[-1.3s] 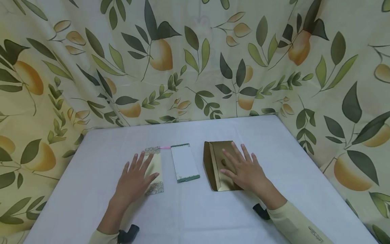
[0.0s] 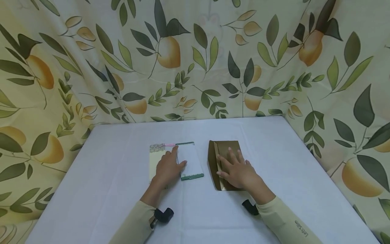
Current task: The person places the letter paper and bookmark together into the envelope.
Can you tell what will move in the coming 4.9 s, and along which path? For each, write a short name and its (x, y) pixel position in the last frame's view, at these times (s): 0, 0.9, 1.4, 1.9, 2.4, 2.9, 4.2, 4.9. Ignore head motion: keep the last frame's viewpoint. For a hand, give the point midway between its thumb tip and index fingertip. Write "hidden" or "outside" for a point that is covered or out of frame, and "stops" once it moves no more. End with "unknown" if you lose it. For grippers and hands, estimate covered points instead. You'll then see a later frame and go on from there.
folded white letter paper with green edges: (190, 161) (192, 160) (194, 156) (195, 153) (201, 155) (207, 159) (211, 157) (213, 158)
left hand: (189, 154) (198, 161) (201, 158) (203, 155) (208, 156) (212, 159) (214, 157) (217, 158)

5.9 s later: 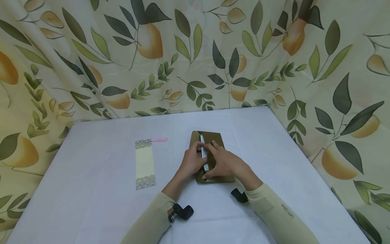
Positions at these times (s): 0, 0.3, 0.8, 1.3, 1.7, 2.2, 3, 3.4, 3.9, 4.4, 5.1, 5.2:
left hand: (212, 152) (213, 152) (214, 153) (216, 152) (213, 149) (207, 148) (165, 151) (150, 153) (148, 155) (153, 159) (150, 159) (150, 158)

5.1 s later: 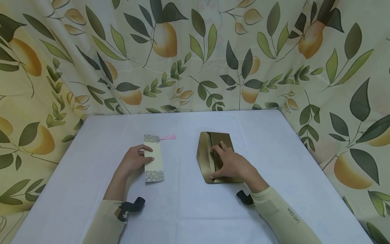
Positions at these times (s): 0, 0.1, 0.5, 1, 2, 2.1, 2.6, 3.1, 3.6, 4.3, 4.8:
cream bookmark with pink tassel: (154, 157) (152, 157) (150, 153) (154, 151) (163, 149) (166, 150) (172, 154) (178, 152) (184, 153) (196, 157) (200, 158)
left hand: (160, 155) (159, 154) (157, 150) (160, 149) (169, 147) (172, 148) (178, 150) (182, 149) (188, 150) (200, 153) (204, 152)

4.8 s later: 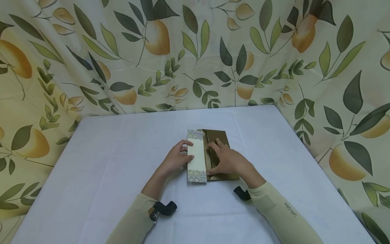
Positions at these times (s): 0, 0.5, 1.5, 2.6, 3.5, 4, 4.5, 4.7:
cream bookmark with pink tassel: (196, 156) (198, 155) (198, 153) (202, 153) (207, 153) (207, 153) (207, 150) (207, 150)
left hand: (201, 150) (201, 151) (201, 149) (207, 148) (214, 149) (214, 149) (208, 144) (200, 141)

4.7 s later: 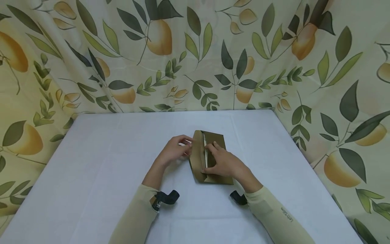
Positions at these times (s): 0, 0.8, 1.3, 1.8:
left hand: (199, 143) (199, 152) (208, 151) (220, 160)
right hand: (210, 159) (209, 156) (224, 156) (226, 155)

